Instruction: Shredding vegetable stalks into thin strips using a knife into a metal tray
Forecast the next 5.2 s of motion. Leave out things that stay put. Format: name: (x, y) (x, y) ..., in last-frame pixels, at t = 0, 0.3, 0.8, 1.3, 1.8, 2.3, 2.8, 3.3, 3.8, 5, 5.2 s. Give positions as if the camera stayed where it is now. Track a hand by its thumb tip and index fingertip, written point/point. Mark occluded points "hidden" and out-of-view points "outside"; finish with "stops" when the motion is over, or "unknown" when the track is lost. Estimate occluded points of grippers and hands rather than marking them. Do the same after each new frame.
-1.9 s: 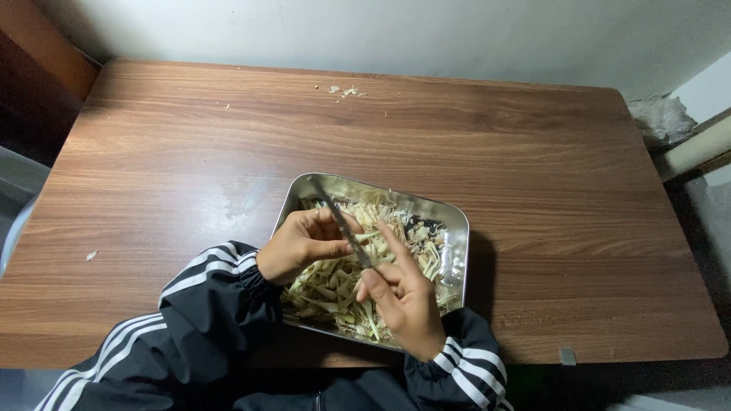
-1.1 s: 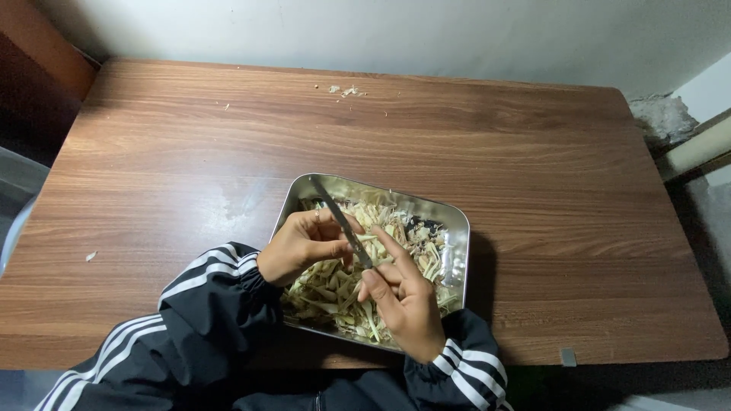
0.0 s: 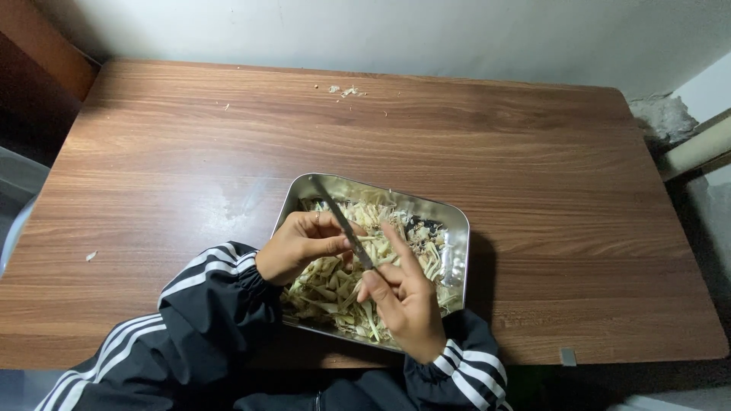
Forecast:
thin-bladed knife: (349, 233) (363, 224) (343, 236) (352, 230) (371, 218) (376, 217) (349, 233) (349, 232) (377, 217) (375, 218) (346, 234)
right hand: (368, 274)/(386, 220) (380, 270)/(393, 221) (362, 278)/(372, 228) (370, 274)/(373, 232) (386, 270)/(385, 233) (390, 268)/(395, 224) (367, 275)/(385, 220) (368, 275)/(374, 228) (390, 267)/(386, 233) (388, 268)/(385, 233) (365, 275)/(379, 223)

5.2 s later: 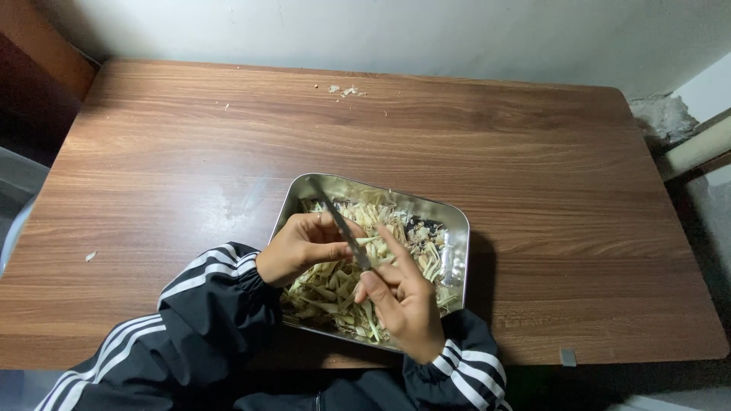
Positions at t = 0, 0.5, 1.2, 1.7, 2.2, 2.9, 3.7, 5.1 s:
thin-bladed knife: (346, 233) (346, 233) (354, 230) (347, 232) (348, 232) (355, 231) (363, 225) (341, 236)
left hand: (346, 252)/(359, 232) (347, 253)/(359, 233) (350, 250)/(365, 228) (345, 242)/(359, 230) (346, 252)/(360, 233) (348, 249)/(354, 234) (344, 236)/(357, 232) (345, 256)/(357, 233)
right hand: (365, 274)/(380, 222) (365, 277)/(369, 231) (371, 272)/(392, 218) (366, 276)/(374, 228) (365, 277)/(370, 230) (373, 273)/(387, 222) (381, 274)/(397, 221) (361, 280)/(366, 235)

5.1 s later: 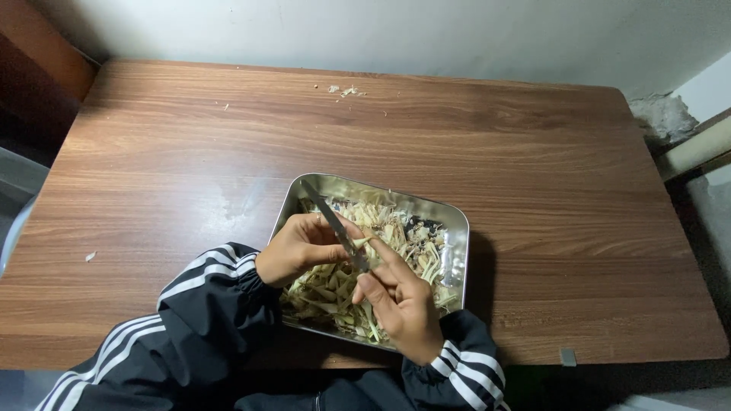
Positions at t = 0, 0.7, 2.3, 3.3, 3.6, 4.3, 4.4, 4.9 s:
thin-bladed knife: (342, 235) (375, 218) (375, 211) (352, 227) (354, 227) (337, 240) (348, 232) (358, 223)
right hand: (362, 280)/(366, 235) (387, 270)/(392, 225) (385, 261)/(384, 228) (370, 271)/(386, 219) (370, 269)/(377, 223) (360, 274)/(377, 219) (365, 271)/(377, 222) (373, 266)/(380, 223)

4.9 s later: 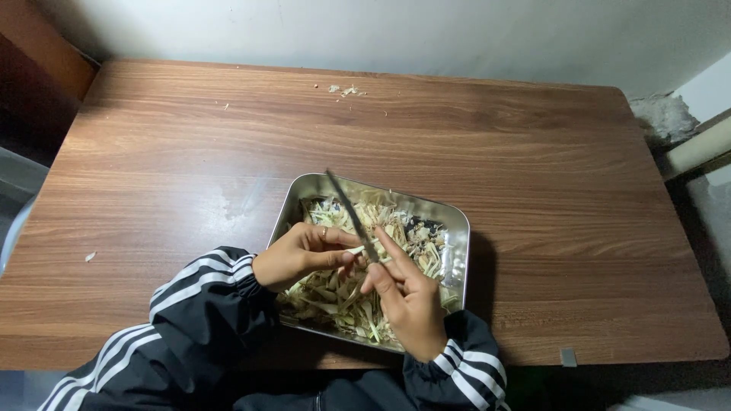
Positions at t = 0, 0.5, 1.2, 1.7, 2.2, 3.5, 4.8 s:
thin-bladed knife: (358, 225) (380, 214) (355, 230) (370, 221) (338, 239) stops
left hand: (347, 260)/(365, 249) (345, 251)/(366, 241) (343, 257)/(363, 233) (343, 254)/(364, 234) (342, 255)/(363, 240) stops
right hand: (373, 268)/(380, 224) (384, 265)/(392, 223) (372, 271)/(386, 223) (380, 268)/(388, 225) (361, 280)/(371, 232) stops

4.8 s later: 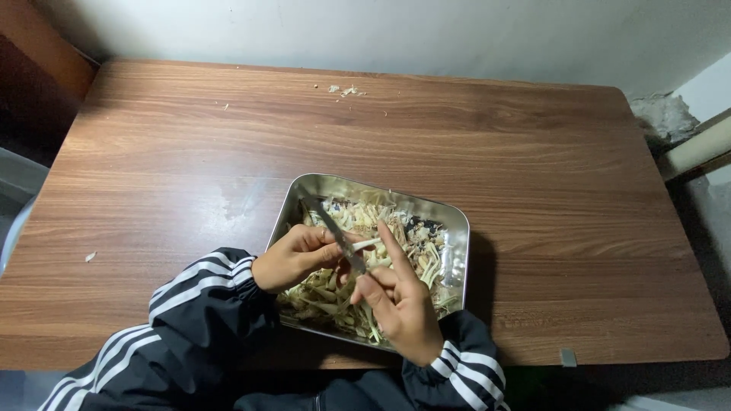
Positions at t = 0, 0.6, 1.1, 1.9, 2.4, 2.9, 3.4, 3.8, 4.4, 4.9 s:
thin-bladed knife: (339, 239) (381, 215) (371, 221) (384, 213) (355, 228) (341, 239) (358, 226) (359, 228) (340, 239) (350, 231)
pale vegetable stalk: (362, 244) (363, 241) (358, 237) (359, 237) (353, 247) (345, 222) (355, 245) (358, 239) stops
left hand: (343, 250)/(366, 244) (346, 251)/(368, 235) (344, 249)/(360, 231) (347, 252)/(366, 235) (347, 254)/(364, 238) (332, 236)/(346, 206) (345, 256)/(360, 235) (346, 252)/(360, 242) (340, 254)/(357, 237) (345, 254)/(357, 246)
right hand: (365, 279)/(385, 221) (389, 268)/(392, 228) (386, 269)/(400, 220) (389, 268)/(401, 222) (372, 274)/(382, 226) (360, 286)/(362, 235) (373, 276)/(373, 232) (373, 275)/(385, 225) (361, 279)/(377, 226) (369, 275)/(375, 230)

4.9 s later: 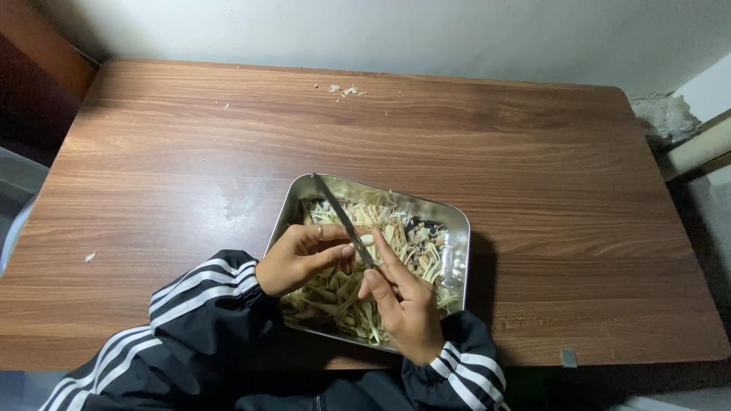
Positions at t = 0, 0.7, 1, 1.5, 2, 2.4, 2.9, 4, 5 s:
thin-bladed knife: (351, 231) (341, 239) (368, 223) (365, 225) (365, 226) (380, 218) (356, 232) (368, 223) (361, 227)
right hand: (369, 275)/(376, 230) (363, 279)/(381, 224) (380, 274)/(377, 232) (379, 276)/(377, 234) (379, 278)/(376, 235) (388, 275)/(382, 239) (373, 282)/(378, 236) (383, 274)/(387, 231) (379, 275)/(396, 223)

